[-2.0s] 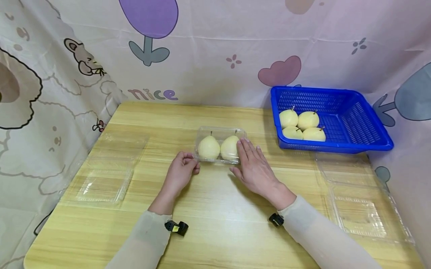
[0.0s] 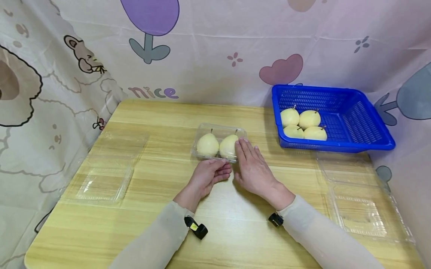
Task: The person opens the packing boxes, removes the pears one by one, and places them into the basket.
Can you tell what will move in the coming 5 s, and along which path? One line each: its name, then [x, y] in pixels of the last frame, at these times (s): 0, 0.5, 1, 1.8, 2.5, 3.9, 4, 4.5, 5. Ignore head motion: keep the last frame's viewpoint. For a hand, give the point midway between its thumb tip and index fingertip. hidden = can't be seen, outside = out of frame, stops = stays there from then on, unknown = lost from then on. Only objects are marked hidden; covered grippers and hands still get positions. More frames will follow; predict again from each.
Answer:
right hand: [233, 158] [236, 147] [244, 138] [240, 142] [238, 145] [239, 150] stops

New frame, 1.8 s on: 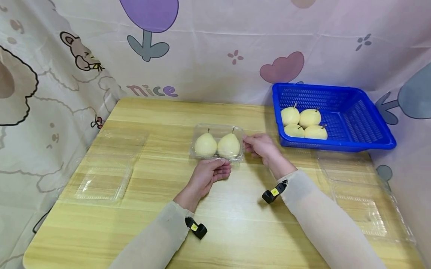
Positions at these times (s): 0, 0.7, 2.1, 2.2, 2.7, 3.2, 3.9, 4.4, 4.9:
right hand: [240, 141] [238, 144] [239, 149] stops

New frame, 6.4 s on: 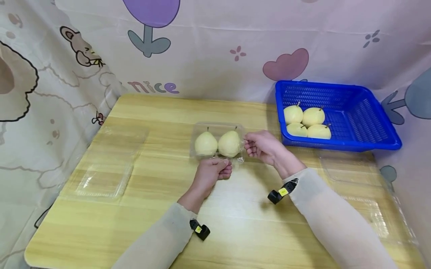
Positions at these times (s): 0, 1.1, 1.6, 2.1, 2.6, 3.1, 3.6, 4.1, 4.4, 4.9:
left hand: [226, 164] [225, 163] [225, 163] [226, 163] [226, 164] [226, 164] [225, 163] [207, 151] [198, 135] [203, 140]
right hand: [240, 140] [238, 132] [247, 121] [250, 117] [252, 113] [249, 118] [247, 123] [245, 127] [239, 127] [230, 141]

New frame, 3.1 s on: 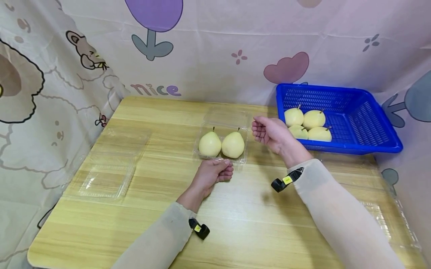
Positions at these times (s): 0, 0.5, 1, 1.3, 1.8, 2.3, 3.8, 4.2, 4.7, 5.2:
left hand: [227, 165] [226, 164] [208, 152] [200, 136] [205, 141] stops
right hand: [250, 120] [247, 125] [246, 129] [240, 129] [232, 143] [234, 144] [232, 140] stops

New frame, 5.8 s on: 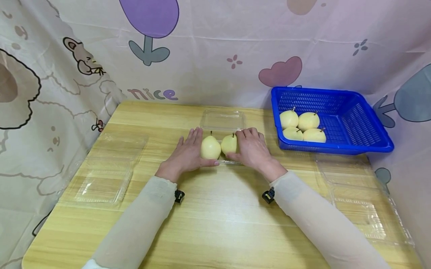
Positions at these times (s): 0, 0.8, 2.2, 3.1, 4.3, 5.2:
pale yellow pear: [230, 145] [231, 141] [256, 133] [287, 123] [346, 118] [337, 130]
right hand: [228, 146] [229, 142] [254, 135] [285, 123] [346, 119] [338, 129]

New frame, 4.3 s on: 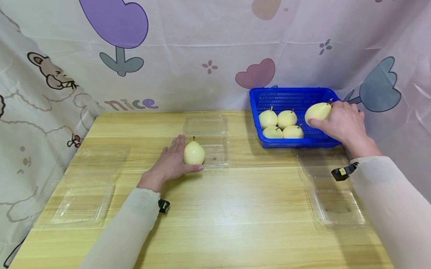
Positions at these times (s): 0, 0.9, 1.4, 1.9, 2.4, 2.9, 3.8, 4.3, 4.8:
pale yellow pear: [319, 114] [313, 125] [312, 127] [310, 128] [311, 129] stops
right hand: [320, 115] [314, 125] [311, 133] [312, 132] [312, 130] [313, 130] [314, 130] [317, 110] [286, 105]

